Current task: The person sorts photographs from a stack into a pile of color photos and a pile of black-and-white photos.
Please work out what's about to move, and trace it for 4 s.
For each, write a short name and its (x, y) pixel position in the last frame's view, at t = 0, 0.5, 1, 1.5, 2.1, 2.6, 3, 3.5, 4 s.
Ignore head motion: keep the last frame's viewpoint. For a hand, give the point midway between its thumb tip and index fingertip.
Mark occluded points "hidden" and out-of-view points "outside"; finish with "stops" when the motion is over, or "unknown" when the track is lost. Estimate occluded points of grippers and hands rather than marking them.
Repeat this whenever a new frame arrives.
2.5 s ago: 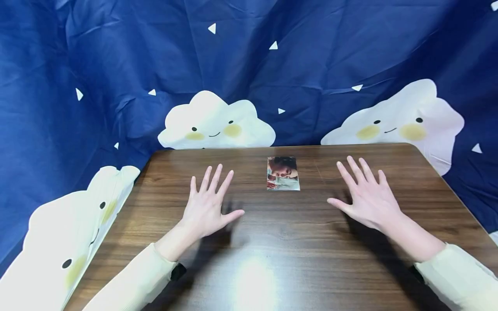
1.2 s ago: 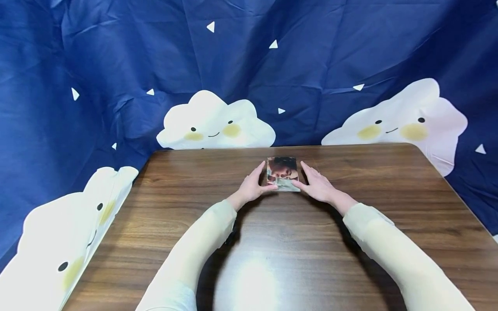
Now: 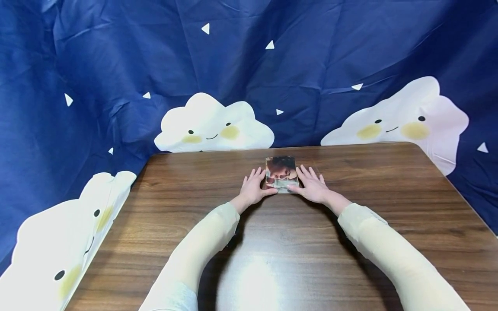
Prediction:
reddish color portrait photo: (282, 174) (281, 171) (283, 166) (281, 166) (268, 172) (253, 183) (239, 189) (227, 198) (225, 204)
left hand: (277, 179) (276, 174) (276, 169) (274, 169) (260, 176) (242, 186) (228, 192) (218, 202) (217, 210)
right hand: (298, 176) (299, 171) (301, 166) (300, 167) (287, 172) (271, 180) (258, 189) (246, 196) (242, 201)

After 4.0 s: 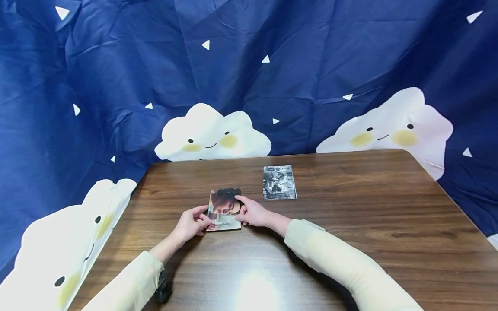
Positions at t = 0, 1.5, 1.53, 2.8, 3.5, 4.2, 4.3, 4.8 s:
left hand: (216, 215) (236, 198) (238, 197) (274, 189) (274, 189) (272, 186) (271, 185) (271, 179)
right hand: (241, 206) (270, 193) (273, 192) (297, 184) (296, 181) (296, 180) (295, 180) (299, 179)

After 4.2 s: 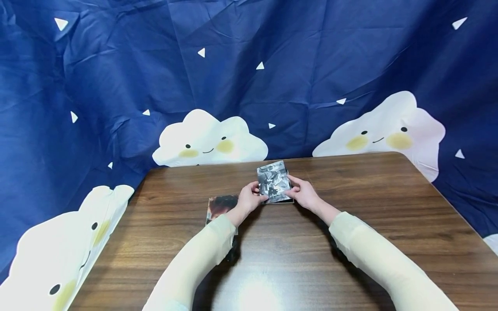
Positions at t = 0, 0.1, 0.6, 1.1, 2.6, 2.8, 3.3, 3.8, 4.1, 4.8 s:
black-and-white photo with mottled scene: (274, 181) (273, 181) (275, 179) (283, 189) (328, 212) stops
left hand: (269, 190) (268, 188) (268, 183) (274, 191) (317, 215) (317, 216) (317, 217) (285, 202) (267, 187) (264, 187)
right hand: (292, 184) (292, 183) (296, 182) (305, 191) (343, 206) (342, 206) (342, 204) (327, 191) (307, 185) (292, 185)

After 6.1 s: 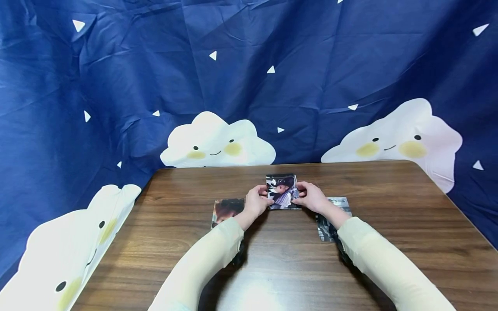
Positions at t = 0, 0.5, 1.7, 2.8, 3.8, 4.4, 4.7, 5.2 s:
purple-toned color portrait photo: (283, 192) (283, 191) (279, 185) (246, 207) (227, 216) stops
left hand: (276, 195) (276, 195) (271, 188) (236, 212) (218, 219) (216, 220) (217, 221) (230, 208)
right hand: (300, 193) (300, 190) (297, 185) (266, 206) (247, 214) (246, 216) (246, 216) (269, 204)

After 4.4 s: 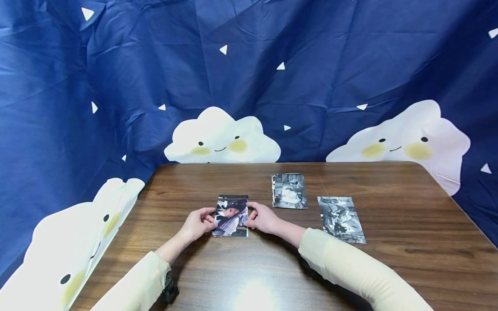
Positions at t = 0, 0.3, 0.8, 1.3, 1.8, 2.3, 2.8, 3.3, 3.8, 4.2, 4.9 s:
black-and-white photo with white figure: (290, 191) (290, 191) (290, 191) (290, 191) (290, 191) (296, 191) (294, 190) (294, 188) (291, 188) (292, 185) (314, 194)
left hand: (221, 217) (222, 218) (236, 205) (271, 196) (282, 194) (283, 195) (283, 196) (282, 196) (280, 192) (283, 189) (303, 195)
right hand: (251, 214) (251, 214) (275, 202) (312, 192) (313, 192) (310, 190) (310, 188) (308, 187) (308, 188) (308, 186) (332, 194)

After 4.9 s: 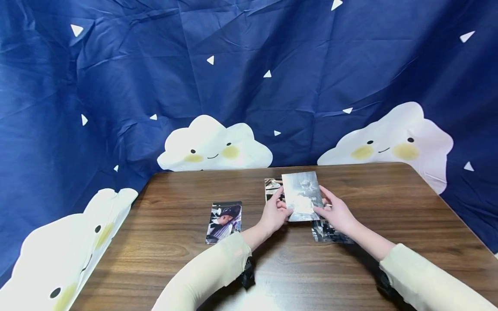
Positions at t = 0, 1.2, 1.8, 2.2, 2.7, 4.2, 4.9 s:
black-and-white photo with white figure: (303, 196) (330, 219) stops
left hand: (294, 198) (318, 220) (317, 221) (314, 220) (276, 198) stops
right hand: (322, 197) (348, 217) (347, 219) (343, 208) (318, 194) (298, 193) (300, 189)

